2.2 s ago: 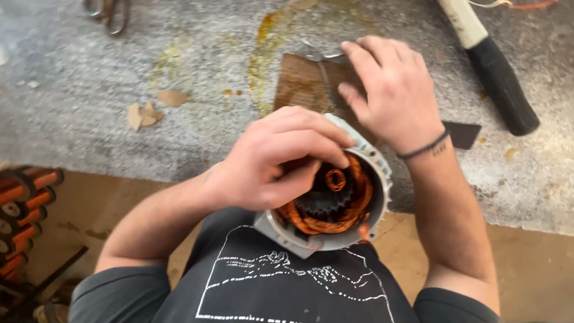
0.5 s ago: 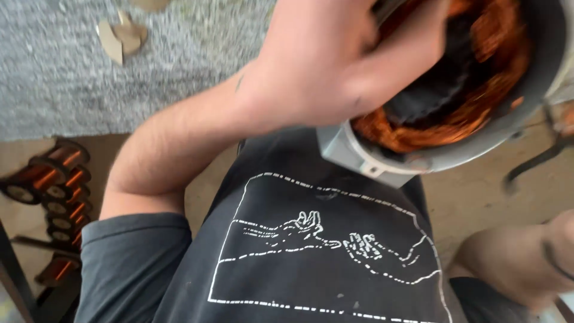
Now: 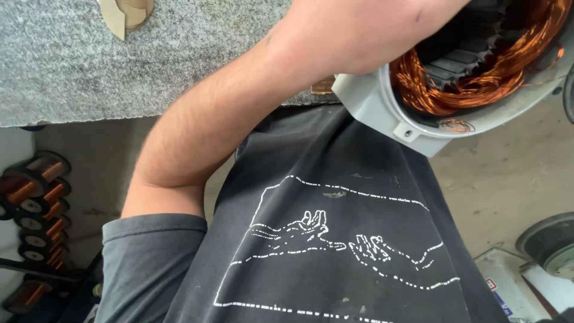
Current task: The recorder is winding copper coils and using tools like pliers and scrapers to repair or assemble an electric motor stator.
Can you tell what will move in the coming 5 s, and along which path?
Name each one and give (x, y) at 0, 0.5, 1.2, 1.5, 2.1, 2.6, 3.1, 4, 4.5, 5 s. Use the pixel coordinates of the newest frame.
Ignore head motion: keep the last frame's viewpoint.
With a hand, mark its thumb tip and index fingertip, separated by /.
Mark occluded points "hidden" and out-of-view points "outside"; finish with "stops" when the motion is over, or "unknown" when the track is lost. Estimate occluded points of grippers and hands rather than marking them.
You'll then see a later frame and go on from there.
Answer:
grey motor stator with copper windings: hidden hidden hidden hidden (452, 84) (446, 82) (429, 75) (417, 79) (420, 74) (422, 72)
metal pliers: hidden hidden hidden outside (542, 91) (504, 78) (517, 69) (534, 40) (526, 25) (533, 23)
right hand: (527, 140)/(519, 135) (565, 81)/(551, 80) unknown

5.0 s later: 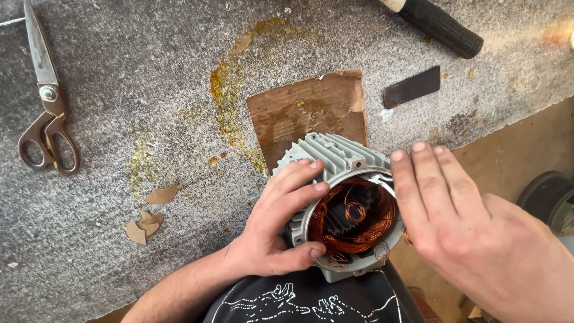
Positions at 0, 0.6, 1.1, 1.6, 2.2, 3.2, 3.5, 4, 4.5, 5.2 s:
grey motor stator with copper windings: (348, 210) (348, 210) (348, 210) (354, 211) (378, 225) (384, 224) (376, 222) (371, 218) (369, 219) (350, 242)
metal pliers: (383, 182) (382, 179) (381, 178) (412, 193) (425, 187) (431, 174) (430, 175) (432, 176) (457, 147) (418, 118)
left hand: (320, 250)/(321, 185) (321, 248)/(320, 183) (321, 248)/(319, 182) (324, 252)/(323, 186) (358, 207)/(388, 180) (396, 178)/(398, 162) (394, 175)/(393, 154) (393, 169)/(387, 150) (394, 173)/(383, 152) (393, 206)/(401, 192)
right hand: (428, 205)/(411, 147) (425, 209)/(406, 145) (429, 210)/(404, 150) (435, 213)/(426, 171) (423, 194)/(431, 168) (432, 182)/(433, 159) (427, 182)/(433, 159) (431, 186)/(432, 163) (453, 150)/(451, 131) (418, 128)/(415, 114)

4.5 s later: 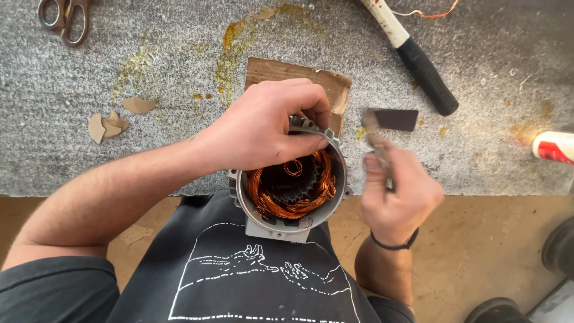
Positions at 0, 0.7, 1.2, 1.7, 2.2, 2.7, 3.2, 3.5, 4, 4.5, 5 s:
grey motor stator with copper windings: (289, 179) (262, 179) (274, 185) (283, 175) (287, 169) (301, 146) (295, 149) (302, 143) (307, 144) (299, 154) (284, 156)
metal pliers: (379, 151) (368, 147) (360, 154) (358, 154) (351, 155) (346, 155) (345, 158) (344, 158) (375, 185) (362, 204) (364, 186)
left hand: (323, 145)/(321, 124) (308, 155)/(319, 148) (290, 171)/(291, 162) (315, 151)/(320, 141) (298, 156)/(324, 142) (282, 159)/(291, 144) (269, 154)/(280, 146) (278, 164)/(285, 148) (289, 138)/(299, 137) (276, 129)/(292, 134) (281, 135)/(298, 122)
right hand: (374, 149)/(380, 139) (365, 154)/(367, 144) (355, 155)/(360, 148) (352, 156)/(358, 150) (343, 154)/(354, 146) (340, 155)/(349, 153) (341, 157)/(349, 154) (340, 156)/(349, 155) (368, 181)/(370, 173) (365, 218)/(372, 192) (357, 190)/(363, 172)

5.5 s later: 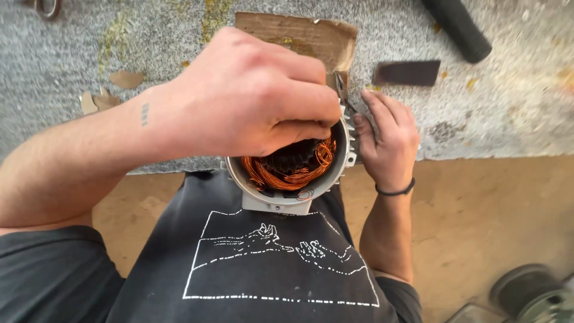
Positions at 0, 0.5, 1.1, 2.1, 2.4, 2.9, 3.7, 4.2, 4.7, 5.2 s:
grey motor stator with copper windings: (289, 157) (265, 152) (262, 143) (252, 144) (256, 145) (249, 139) (300, 84) (271, 90) (268, 106) (262, 110)
metal pliers: (346, 100) hidden hidden hidden hidden hidden (364, 85) stops
flat dark scraper: (407, 73) (407, 73) (407, 73) (407, 73) (407, 73) (407, 73) (422, 49) (415, 43) (396, 46) (293, 61)
left hand: (317, 137)/(324, 120) (291, 89)/(329, 56) (296, 102)/(304, 55) (290, 107)/(292, 77) (291, 105)/(302, 80) (301, 101)/(318, 70) (233, 214)/(242, 209) (231, 90)/(231, 80) (243, 93)/(247, 79) (231, 99)/(262, 64)
right hand: (359, 116)/(366, 95) (334, 106)/(347, 91) (344, 76)/(355, 68) (326, 104)/(328, 101) (333, 104)/(336, 101) (353, 108)/(351, 95) (445, 63)/(447, 49) (415, 70)/(447, 47) (405, 63)/(430, 54) (373, 108)/(370, 79)

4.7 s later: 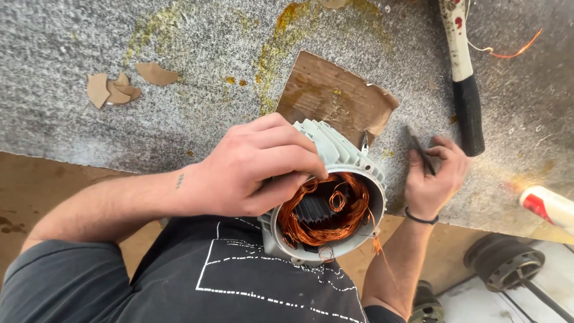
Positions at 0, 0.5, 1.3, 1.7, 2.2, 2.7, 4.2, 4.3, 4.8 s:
grey motor stator with copper windings: (323, 197) (317, 201) (310, 199) (311, 197) (303, 200) (306, 198) (324, 217) (324, 216) (338, 213)
flat dark scraper: (422, 153) (394, 216) (359, 192) (349, 178) (332, 181) (333, 180) (348, 176) stops
left hand: (302, 175)/(317, 172) (300, 193)/(333, 158) (284, 219)/(341, 151) (284, 215)/(338, 151) (273, 211)/(336, 153) (277, 210)/(339, 154) (317, 179)/(321, 161) (313, 178)/(321, 160) (316, 180)/(323, 174)
right hand: (409, 149)/(431, 153) (406, 229)/(418, 213) (378, 221)/(411, 230) (372, 204)/(400, 216) (386, 203)/(385, 195) (392, 205)/(388, 184) (378, 187)/(391, 193) (374, 185)/(388, 192) (373, 185)/(384, 194)

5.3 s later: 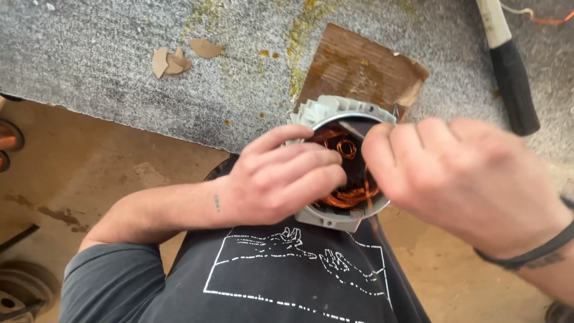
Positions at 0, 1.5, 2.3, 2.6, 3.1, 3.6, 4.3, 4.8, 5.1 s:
grey motor stator with copper windings: (345, 163) (321, 135) (353, 151) (360, 160) (338, 163) (312, 167) (341, 177) (364, 161) (290, 194)
flat dark scraper: (357, 129) (344, 151) (367, 147) (367, 140) (357, 134) (336, 144) (300, 168) (265, 210) (321, 164)
left hand: (331, 181)/(335, 171) (321, 204)/(336, 202) (333, 203)/(347, 204) (334, 179)/(348, 169) (325, 159)/(322, 158) (332, 145)/(360, 134) (289, 195)/(335, 160) (271, 227)/(309, 193) (297, 182)/(332, 162)
right hand: (405, 149)/(406, 138) (400, 159)/(385, 134) (400, 214)/(367, 135) (444, 134)/(411, 92) (427, 206)/(425, 189) (316, 182)/(306, 170) (408, 154)/(417, 139) (415, 150)/(428, 140) (462, 240)/(478, 209)

